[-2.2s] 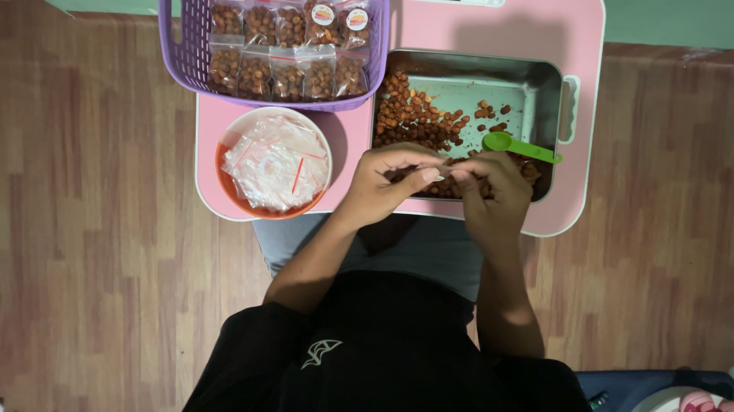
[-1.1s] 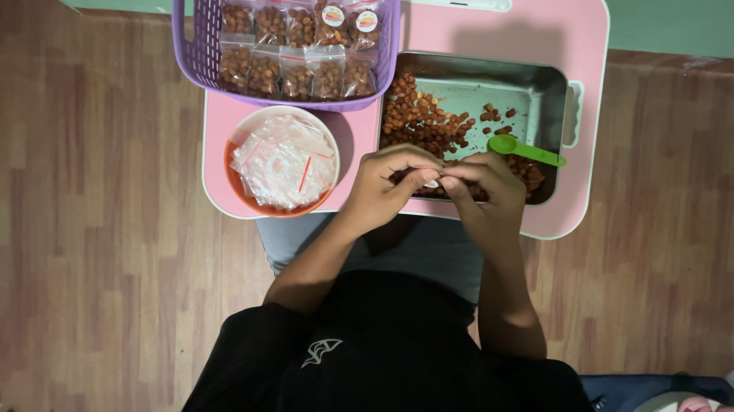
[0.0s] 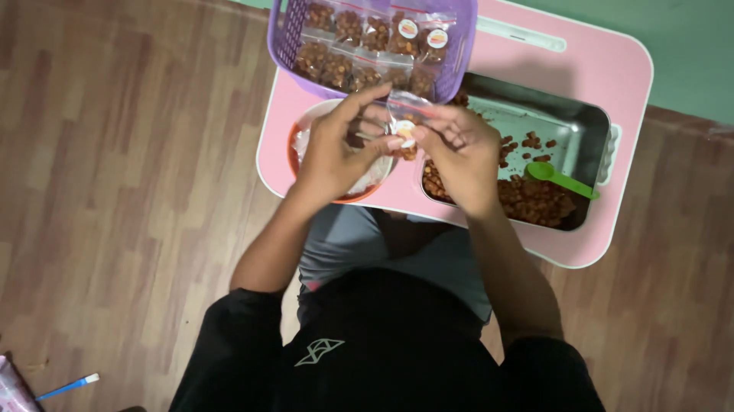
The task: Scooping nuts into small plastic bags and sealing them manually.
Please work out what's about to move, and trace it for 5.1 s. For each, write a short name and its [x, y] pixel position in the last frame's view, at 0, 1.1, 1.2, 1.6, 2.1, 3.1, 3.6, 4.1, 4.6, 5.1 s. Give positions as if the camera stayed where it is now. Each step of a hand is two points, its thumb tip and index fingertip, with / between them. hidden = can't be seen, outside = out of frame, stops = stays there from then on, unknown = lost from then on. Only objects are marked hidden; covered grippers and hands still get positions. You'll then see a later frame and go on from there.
nut-filled zip bag with round sticker: [405, 126] [367, 21] [368, 23] [372, 25] stops
clear zip bag with red seal and sticker: [344, 157] [344, 157] [344, 157] [344, 157] [344, 157] [344, 157] [344, 157] [352, 161] [354, 157] [365, 150]
left hand: [398, 144]/[386, 87] [358, 22]/[368, 18] [357, 23]/[370, 15] [365, 27]/[379, 12] [356, 23]/[384, 11] [322, 151]/[306, 132] [327, 162]/[306, 137] stops
right hand: [417, 127]/[424, 108] [433, 40]/[408, 38] [433, 42]/[407, 39] [424, 53]/[407, 35] [439, 42]/[412, 38] [358, 170]/[364, 147] [361, 164]/[366, 153] [354, 182]/[368, 162] [368, 158]/[378, 158] [380, 146]/[393, 149]

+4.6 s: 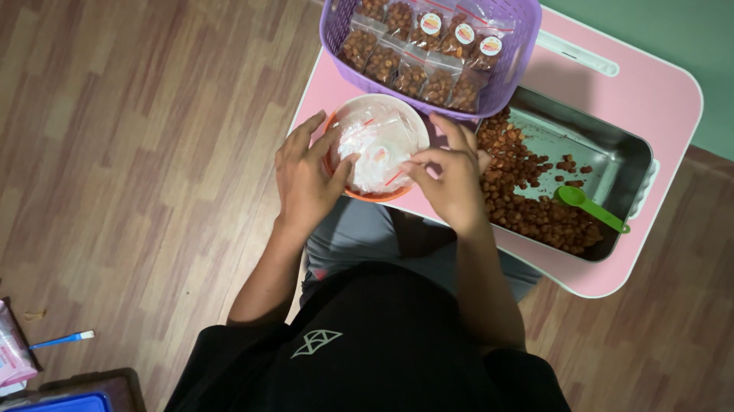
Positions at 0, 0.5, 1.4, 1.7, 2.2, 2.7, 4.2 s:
clear zip bag with red seal and sticker: [387, 160] [398, 155] [441, 189] [470, 218] [471, 220] [473, 228] [495, 216]
left hand: [355, 158]/[340, 130] [357, 158]/[340, 130] [448, 230]/[452, 223] [457, 225]/[466, 220] [467, 232]/[463, 207] [470, 220]/[480, 193] [502, 230]/[509, 212]
right hand: [401, 163]/[411, 165] [415, 153]/[427, 158] [453, 184]/[466, 218] [490, 204]/[482, 224] [462, 232]/[487, 220] [484, 223]/[506, 226] [489, 225]/[484, 217]

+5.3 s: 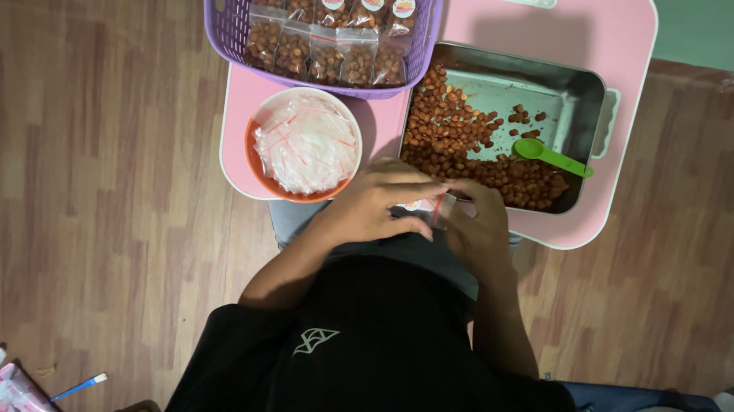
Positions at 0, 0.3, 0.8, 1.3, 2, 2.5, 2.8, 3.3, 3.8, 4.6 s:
clear zip bag with red seal and sticker: [428, 206] [428, 207] [430, 205] [426, 201] [432, 206] [432, 208] [435, 207] [434, 203] [426, 159] [421, 166]
green plastic measuring scoop: [549, 157] [549, 157] [549, 157] [549, 157] [549, 157] [549, 157] [549, 157] [549, 157] [549, 157] [534, 148]
left hand: [432, 237]/[450, 186] [436, 233]/[450, 184] [438, 230]/[453, 184] [437, 225]/[452, 188] [437, 225]/[452, 190] [438, 229]/[453, 193] [443, 226]/[458, 193] [441, 221]/[456, 192] [438, 173]/[436, 141] [433, 178]/[427, 148]
right hand: [443, 210]/[434, 205] [447, 205]/[437, 205] [443, 211]/[429, 205] [441, 211]/[438, 209] [446, 221]/[435, 215] [451, 215]/[441, 206] [457, 213]/[441, 210] [455, 213]/[444, 212] [599, 171]/[612, 159] [559, 165]/[566, 154]

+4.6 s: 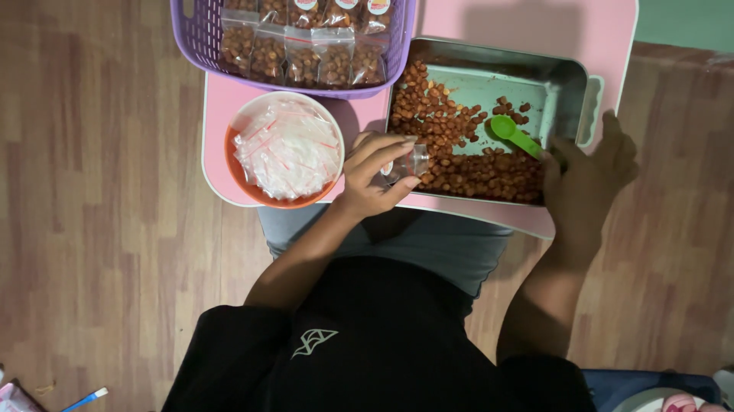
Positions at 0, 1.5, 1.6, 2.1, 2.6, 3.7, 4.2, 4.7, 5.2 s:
clear zip bag with red seal and sticker: [405, 164] [402, 165] [403, 165] [403, 164] [404, 164] [411, 166] [429, 145] [425, 151] [423, 156]
green plastic measuring scoop: [520, 138] [494, 100] [484, 86] [437, 121] [541, 104] [482, 136] [505, 143] [468, 158] [457, 160]
left hand: [418, 175]/[410, 146] [418, 180]/[411, 144] [418, 180]/[410, 144] [419, 180]/[411, 142] [419, 179]/[410, 145] [430, 183]/[418, 145] [449, 161]/[438, 122] [447, 165]/[438, 128] [446, 169]/[436, 131]
right hand: [546, 154]/[552, 143] [512, 116]/[521, 112] [501, 105]/[508, 104] [477, 121]/[468, 126] [573, 124]/[563, 123] [512, 135]/[503, 133] [545, 150]/[534, 139] [506, 166]/[496, 155] [500, 179]/[483, 165]

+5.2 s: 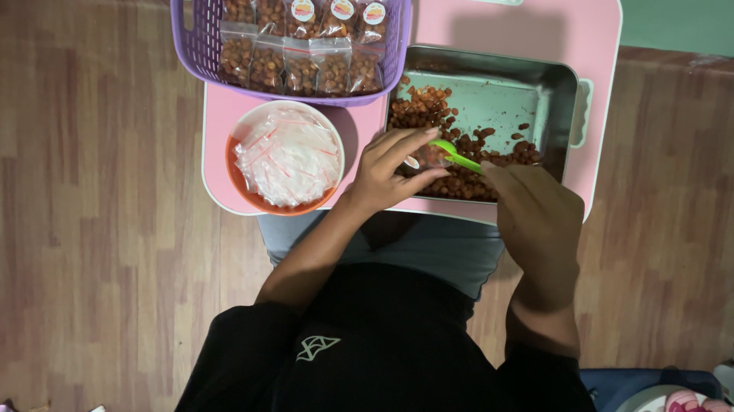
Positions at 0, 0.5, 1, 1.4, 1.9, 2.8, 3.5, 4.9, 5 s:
clear zip bag with red seal and sticker: [424, 158] [426, 147] [405, 145] [401, 159] [394, 158] [396, 159] [404, 148] [406, 162] [407, 166]
green plastic measuring scoop: [461, 159] [490, 153] [527, 149] [528, 151] [524, 151] [524, 153] [489, 145] stops
left hand: [447, 170]/[437, 133] [428, 160]/[433, 130] [427, 170]/[398, 110] [421, 163]/[404, 129] [409, 171]/[398, 122] [423, 173]/[397, 125] [409, 167]/[397, 127] [418, 169]/[404, 141] [419, 174]/[405, 146]
right hand: [501, 179]/[484, 165] [522, 174]/[529, 166] [562, 167]/[552, 155] [561, 167]/[554, 155] [556, 163]/[547, 155] [557, 164]/[548, 157] [513, 146]/[509, 146] stops

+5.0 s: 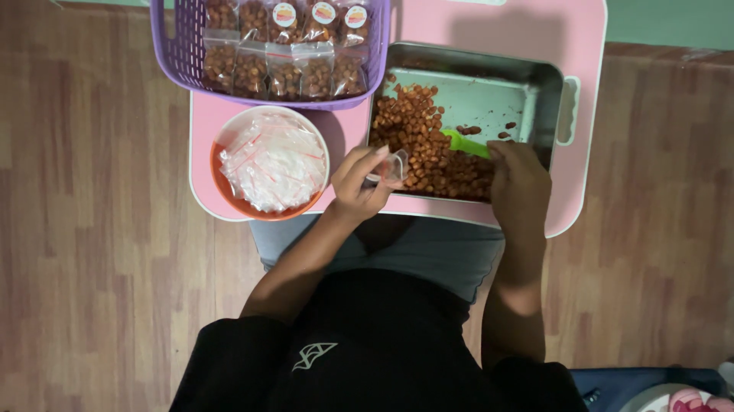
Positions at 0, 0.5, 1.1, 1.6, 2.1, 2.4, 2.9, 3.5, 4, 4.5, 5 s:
clear zip bag with red seal and sticker: [389, 168] [385, 171] [413, 134] [395, 139] [379, 136] [382, 139] [390, 144] [390, 144] stops
green plastic measuring scoop: [468, 145] [472, 149] [472, 148] [470, 147] [484, 108] [456, 107] [445, 112] [450, 133] [439, 141] [430, 148] [472, 138]
left hand: [401, 176]/[386, 149] [399, 189]/[383, 150] [411, 151]/[412, 107] [418, 160]/[396, 104] [390, 167]/[377, 104] [402, 172]/[380, 105] [401, 166]/[398, 120] [408, 161]/[393, 118] [408, 161]/[393, 119] [409, 160]/[394, 117] [390, 169]/[393, 124]
right hand: [496, 148]/[489, 146] [497, 154]/[490, 149] [497, 154]/[489, 148] [496, 155]/[488, 147] [514, 109]/[507, 105] [477, 100]/[472, 98] [473, 104]/[465, 102] [491, 135]/[486, 124] [469, 156]/[469, 146] [453, 179]/[453, 165] [508, 156]/[503, 157]

